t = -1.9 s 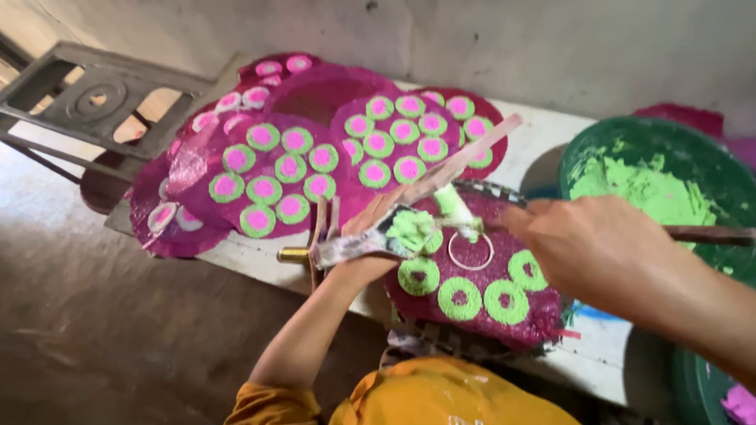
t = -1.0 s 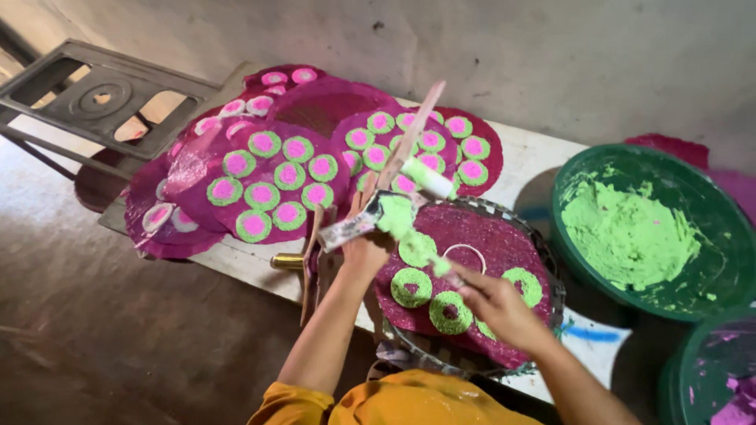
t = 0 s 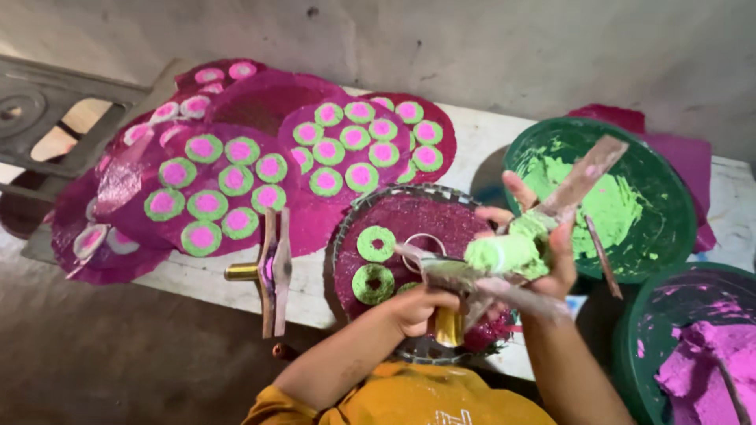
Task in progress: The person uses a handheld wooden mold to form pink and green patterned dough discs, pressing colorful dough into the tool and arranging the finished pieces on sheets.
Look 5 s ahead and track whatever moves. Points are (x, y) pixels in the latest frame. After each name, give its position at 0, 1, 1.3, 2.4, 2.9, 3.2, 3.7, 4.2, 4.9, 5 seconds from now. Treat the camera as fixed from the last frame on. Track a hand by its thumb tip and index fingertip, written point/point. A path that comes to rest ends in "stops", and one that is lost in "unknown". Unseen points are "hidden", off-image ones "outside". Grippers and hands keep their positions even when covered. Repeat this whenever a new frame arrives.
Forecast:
wooden press with brass nozzle and green dough: (496, 262) (498, 270) (537, 272) (464, 257) (431, 253) (452, 251) (440, 258) (580, 283) (628, 325) (620, 320)
thin white ring mold: (423, 251) (423, 251) (428, 267) (410, 258) (410, 258) (410, 258) (419, 263) (427, 268) (466, 250) (470, 249)
left hand: (463, 304)/(480, 290) (425, 271)/(432, 247) (409, 295)/(416, 284) (383, 207)/(396, 191) (355, 207)/(371, 207) (380, 195)/(393, 202) (373, 196)/(387, 205) (422, 301)/(443, 242) (461, 279)/(478, 218) (472, 272)/(477, 213)
right hand: (570, 238)/(538, 181) (521, 346)/(508, 305) (544, 342)/(532, 300) (518, 264)/(521, 293) (469, 256)/(483, 300) (480, 253)/(498, 286) (481, 269)/(494, 306) (629, 318)/(557, 317) (674, 380)/(593, 344) (666, 372)/(593, 341)

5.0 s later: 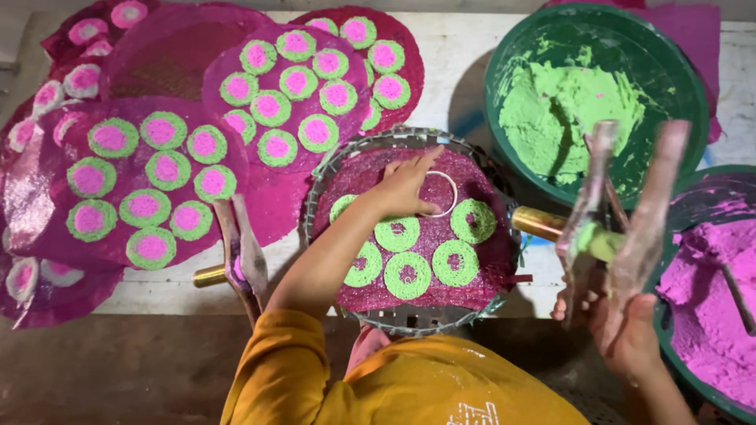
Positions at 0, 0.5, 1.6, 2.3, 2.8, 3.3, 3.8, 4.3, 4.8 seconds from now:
wooden press with brass nozzle and green dough: (605, 244) (469, 182) (444, 175) (623, 224) (651, 260) (639, 260) (635, 263) (635, 268) (631, 269)
left hand: (441, 214)/(439, 142) (366, 117)/(397, 123) (361, 118)/(373, 131) (453, 214)/(451, 187) (461, 186)/(459, 187) (425, 188)/(428, 189) (433, 234)/(435, 167) (439, 221)/(451, 178) (435, 217)/(454, 194)
right hand: (655, 301)/(575, 266) (513, 181)/(513, 224) (469, 179)/(487, 211) (676, 274)/(591, 244) (696, 319)/(615, 278) (681, 316)/(602, 274) (675, 320)/(601, 275) (671, 325)/(596, 282) (673, 328)/(595, 286)

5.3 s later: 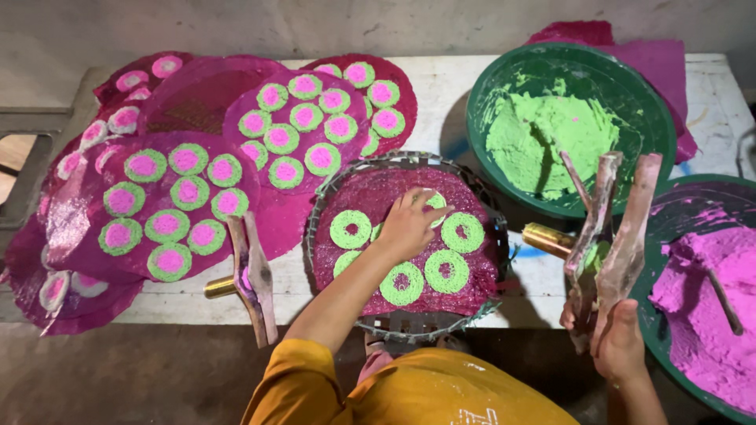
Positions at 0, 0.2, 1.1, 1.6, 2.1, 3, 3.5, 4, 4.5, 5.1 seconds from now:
wooden press with brass nozzle and green dough: (602, 260) (603, 261) (595, 256) (556, 241) (493, 227) (378, 231) (362, 239) (354, 231) (443, 203) (558, 292)
thin white ring mold: (426, 209) (427, 211) (385, 182) (364, 204) (358, 254) (359, 256) (359, 257) (359, 257) (361, 257) (288, 274)
left hand: (428, 230)/(444, 210) (430, 224)/(444, 200) (392, 206)/(370, 151) (322, 240)/(320, 227) (364, 286)/(325, 228) (292, 188)/(310, 198) (290, 208)/(302, 222) (287, 195)/(295, 210) (369, 244)/(344, 207) (316, 293)/(263, 247)
right hand: (640, 304)/(575, 286) (639, 305)/(576, 281) (632, 304)/(570, 274) (590, 284)/(534, 273) (528, 263)/(482, 248) (412, 216)/(428, 252) (388, 229)/(416, 251) (382, 226)/(398, 240) (480, 204)/(489, 236) (549, 327)/(569, 329)

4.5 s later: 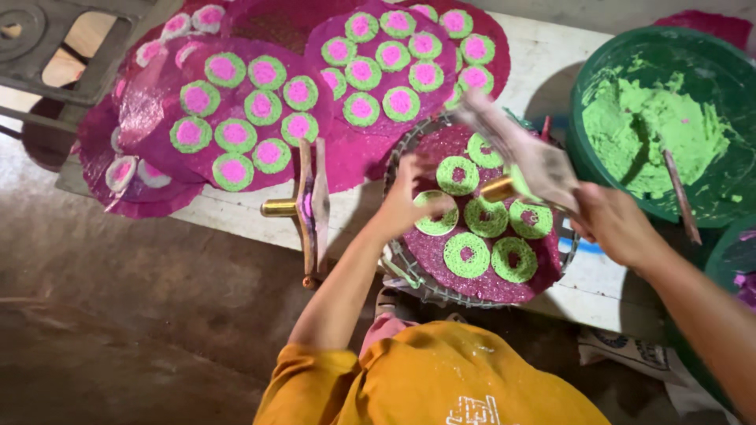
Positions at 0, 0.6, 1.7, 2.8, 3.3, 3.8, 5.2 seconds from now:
wooden press with brass nozzle and green dough: (537, 175) (627, 295) (622, 286) stops
wooden press with brass nozzle and pink dough: (310, 207) (310, 207) (394, 167) (447, 178) (476, 144) (473, 139) (592, 321)
thin white ring mold: (435, 214) (357, 215) (354, 234) stops
left hand: (447, 202)/(423, 158) (380, 240)/(336, 182) (395, 179)/(370, 140) (386, 119)/(393, 137) (414, 76)/(420, 98) (420, 76)/(422, 95) (506, 317)/(558, 317)
right hand: (587, 183)/(578, 221) (608, 327)/(628, 333) (504, 254)/(507, 213) (480, 182)/(496, 217) (509, 150)/(521, 178) (500, 146)/(510, 161) outside

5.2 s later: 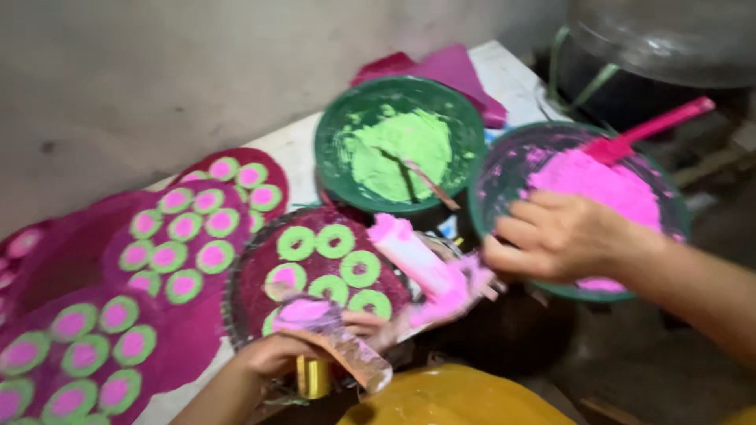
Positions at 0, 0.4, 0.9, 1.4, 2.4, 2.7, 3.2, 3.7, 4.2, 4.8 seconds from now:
wooden press with brass nozzle and pink dough: (372, 307) (380, 260) (287, 297) (283, 266) (209, 273) (207, 270) (240, 284) (258, 279) (208, 281) (357, 289)
wooden stick with pink dough: (487, 269) (532, 235) (569, 208) (572, 227) (311, 272) (320, 258) (295, 267) (361, 233) (501, 158) (529, 235)
left hand: (317, 352)/(356, 322) (391, 302)/(390, 286) (316, 331)/(317, 315) (301, 290)/(294, 276) (222, 277)/(207, 260) (224, 271)/(198, 249) (260, 304)/(231, 266) (276, 299)/(260, 267) (241, 299)/(235, 293) (357, 339)/(357, 304)
right hand: (500, 260)/(494, 247) (545, 203)/(554, 180) (596, 218)/(592, 210) (581, 237)/(571, 223) (301, 297)/(274, 275) (302, 284)/(287, 262) (288, 281)/(286, 270) (311, 275)/(292, 264) (477, 217)/(457, 177) (381, 244)/(372, 184)

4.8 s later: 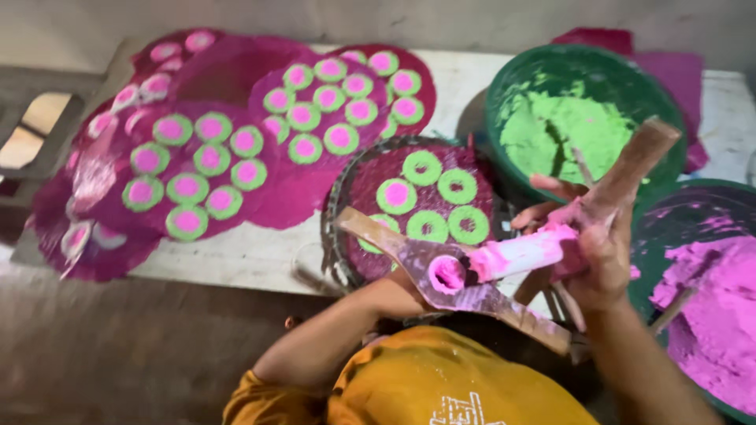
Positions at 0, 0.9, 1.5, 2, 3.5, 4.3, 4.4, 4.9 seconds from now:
wooden press with brass nozzle and pink dough: (502, 262) (435, 244) (432, 233) (454, 202) (492, 239) (492, 204) (492, 197) (481, 157)
left hand: (466, 304)/(478, 271) (320, 209)/(357, 156) (344, 184)/(361, 187) (360, 151)/(377, 144) (415, 178)/(428, 185) (421, 143)/(433, 153) (420, 138)/(433, 148) (407, 97)/(422, 107)
right hand: (581, 241)/(596, 170) (500, 240)/(482, 282) (475, 240)/(491, 280) (505, 211)/(489, 234) (528, 259)/(536, 292) (523, 214)/(539, 249) (523, 210)/(535, 241) (512, 170)/(520, 194)

